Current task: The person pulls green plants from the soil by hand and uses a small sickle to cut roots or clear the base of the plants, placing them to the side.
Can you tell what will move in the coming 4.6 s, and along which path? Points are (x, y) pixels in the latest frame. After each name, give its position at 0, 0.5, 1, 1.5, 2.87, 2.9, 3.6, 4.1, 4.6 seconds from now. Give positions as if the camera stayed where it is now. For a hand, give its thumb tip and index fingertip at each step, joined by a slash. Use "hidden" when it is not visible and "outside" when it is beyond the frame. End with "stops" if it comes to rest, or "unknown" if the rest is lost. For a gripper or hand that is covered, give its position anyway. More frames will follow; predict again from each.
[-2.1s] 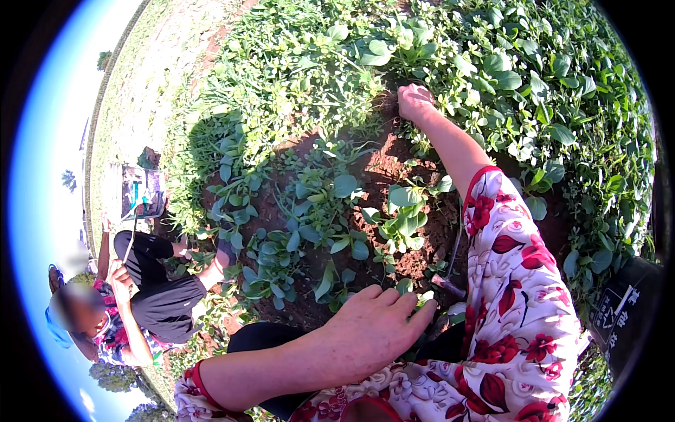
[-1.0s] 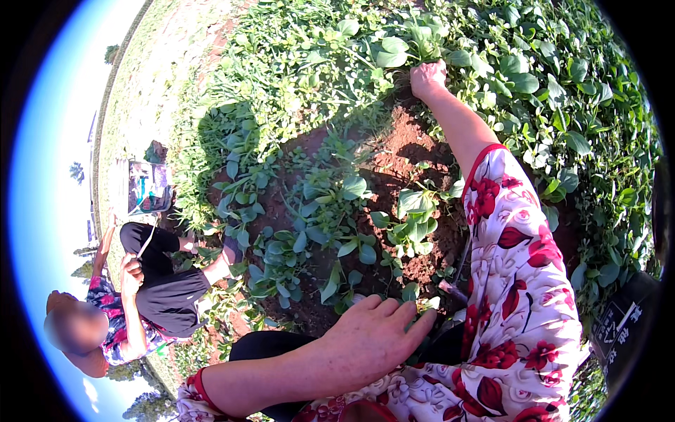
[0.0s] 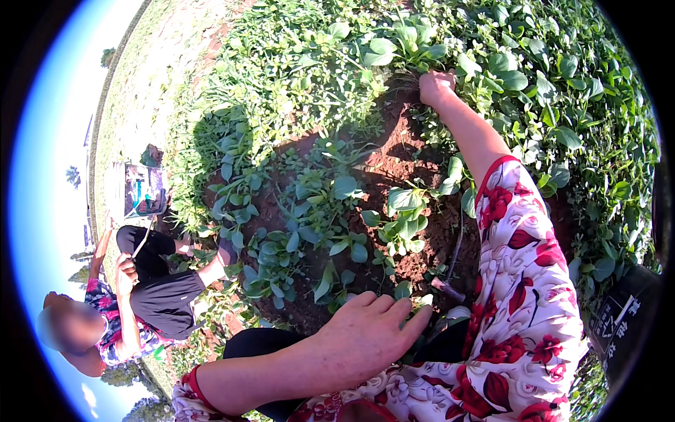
bunch of weeds with long roots: (430, 95) (433, 99) (418, 156) (445, 112) (455, 100) (454, 101) (454, 98) (427, 153) hidden
left hand: (390, 341)/(421, 308) (386, 340)/(416, 305) (390, 344)/(422, 310) (386, 344)/(420, 309) (392, 341)/(423, 308) (392, 340)/(422, 307) (394, 337)/(426, 308) (407, 338)/(443, 314) (409, 343)/(439, 319)
right hand: (426, 91)/(428, 84) (433, 93)/(433, 89) (412, 147)/(410, 139) (443, 108)/(445, 101) (455, 91)/(455, 85) (454, 91)/(454, 86) (456, 96)/(456, 92) (438, 148)/(436, 138) unknown

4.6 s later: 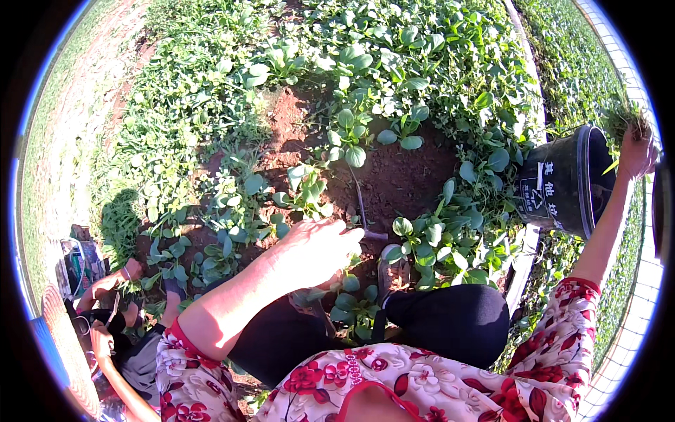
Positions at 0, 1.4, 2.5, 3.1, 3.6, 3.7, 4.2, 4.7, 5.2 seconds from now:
small sickle with T-shaped handle: (362, 209) (343, 102) (329, 83) (311, 115) (308, 118) (303, 108) (311, 125) (321, 112) (314, 118)
left hand: (345, 259)/(358, 232) (326, 246)/(330, 215) (317, 250)/(322, 222) (320, 251)/(322, 220) (322, 249)/(327, 221) (320, 250)/(325, 221) (317, 250)/(322, 223) (324, 250)/(329, 219) (324, 246)/(327, 216)

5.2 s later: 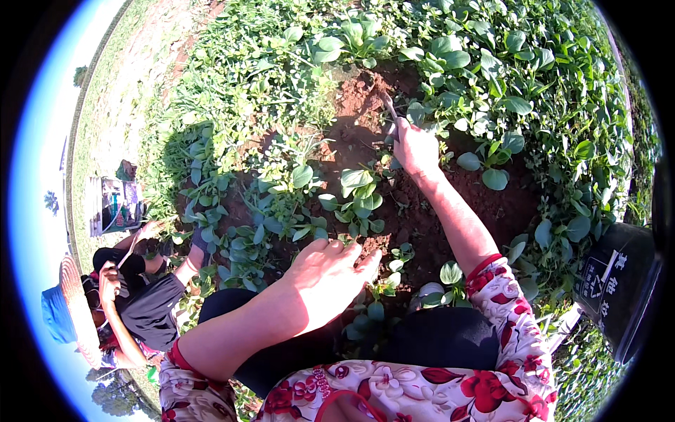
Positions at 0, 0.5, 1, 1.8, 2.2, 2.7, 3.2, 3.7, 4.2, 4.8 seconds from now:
small sickle with T-shaped handle: (392, 113) (393, 180) (399, 185) stops
bunch of small-leaved weeds: hidden hidden hidden hidden hidden hidden hidden (427, 136) (453, 119) (412, 103)
left hand: (355, 286)/(371, 250) (341, 297)/(364, 261) (342, 328)/(373, 289) (347, 322)/(379, 287) (345, 322)/(380, 286) (350, 316)/(385, 279) (354, 317)/(382, 280) (357, 299)/(385, 260) (359, 299)/(389, 260) (361, 300)/(391, 263)
right hand: (393, 137)/(396, 128) (401, 194)/(405, 174) (385, 118)/(388, 113) (398, 106)/(399, 104) (391, 92)/(394, 92) (360, 91)/(362, 92) (464, 154)/(464, 149) (423, 140)/(424, 131) (436, 121)/(436, 123) (420, 109)/(422, 116)

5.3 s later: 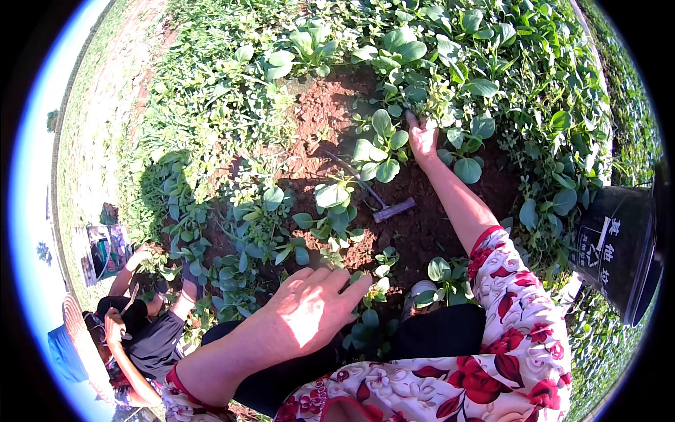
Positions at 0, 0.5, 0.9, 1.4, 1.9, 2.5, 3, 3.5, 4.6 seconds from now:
bunch of small-leaved weeds: (432, 105) (402, 104) (356, 109) (364, 100) (365, 103) (359, 95) (356, 84) (351, 130) (377, 128)
right hand: (406, 112)/(413, 103) (398, 121)/(404, 118) (373, 119)/(367, 97) (379, 94)/(381, 87) (383, 97)/(384, 98) (373, 82)/(373, 79) (370, 77)/(371, 77) (360, 142)/(356, 127) (402, 143)/(403, 143)

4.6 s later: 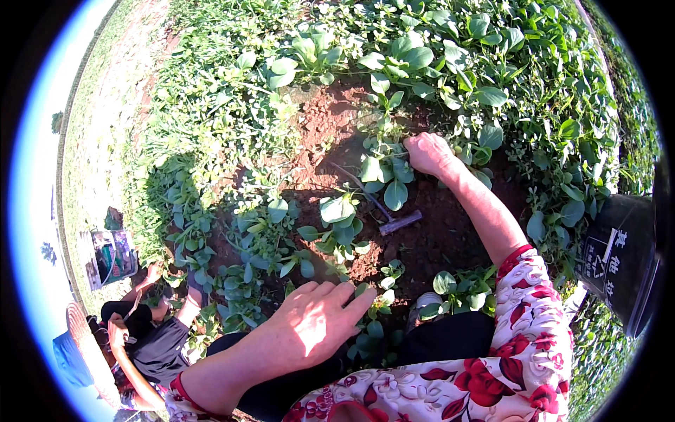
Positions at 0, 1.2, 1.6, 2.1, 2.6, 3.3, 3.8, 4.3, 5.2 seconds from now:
small sickle with T-shaped handle: (377, 204) (377, 204) (377, 204) (377, 204) (377, 204) (388, 210) (442, 219) (434, 197) (429, 160)
bunch of small-leaved weeds: (388, 135) (387, 106) (386, 107) (573, 65) hidden hidden hidden hidden hidden
left hand: (350, 329)/(370, 291) (360, 327)/(376, 289) (358, 323)/(375, 285) (351, 320)/(367, 287) (357, 349)/(383, 317) (303, 313)/(307, 278) (322, 311)/(327, 272) (324, 307)/(331, 270) (330, 298)/(336, 262)
right hand: (414, 152)/(415, 152) (405, 111)/(407, 103) (402, 107)/(406, 103) (559, 72)/(554, 74) unknown

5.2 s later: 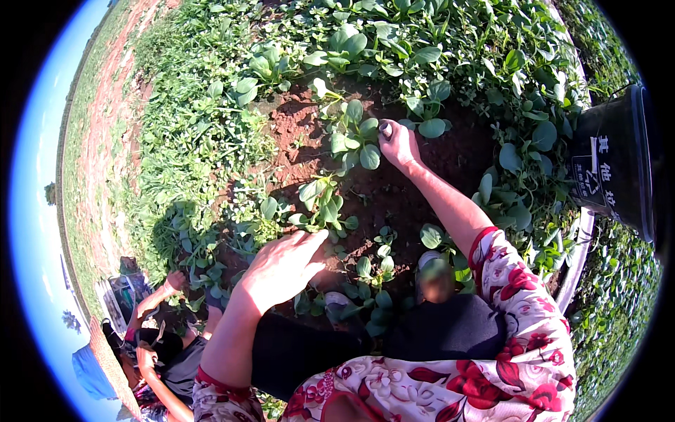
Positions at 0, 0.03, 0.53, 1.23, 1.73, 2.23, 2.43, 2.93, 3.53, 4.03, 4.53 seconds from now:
small sickle with T-shaped handle: (384, 128) (384, 125) (392, 91) (388, 99) (385, 119) (386, 159) stops
left hand: (321, 265)/(319, 232) (320, 265)/(319, 233) (323, 263)/(323, 230) (326, 261)/(325, 228) (323, 259)/(323, 227) (327, 257)/(327, 226) (330, 259)/(333, 226) (335, 259)/(337, 226) (336, 260)/(339, 226) (340, 258)/(344, 223) (344, 253)/(348, 219)
right hand: (384, 135)/(385, 126) (383, 133)/(384, 123) (394, 103)/(396, 103) (394, 112)/(399, 113) (388, 137)/(393, 127) (367, 104)/(366, 103) (362, 87)/(358, 77) (382, 88)/(385, 86) (375, 80)/(372, 72) (377, 72)/(378, 72) (378, 61)/(378, 56)

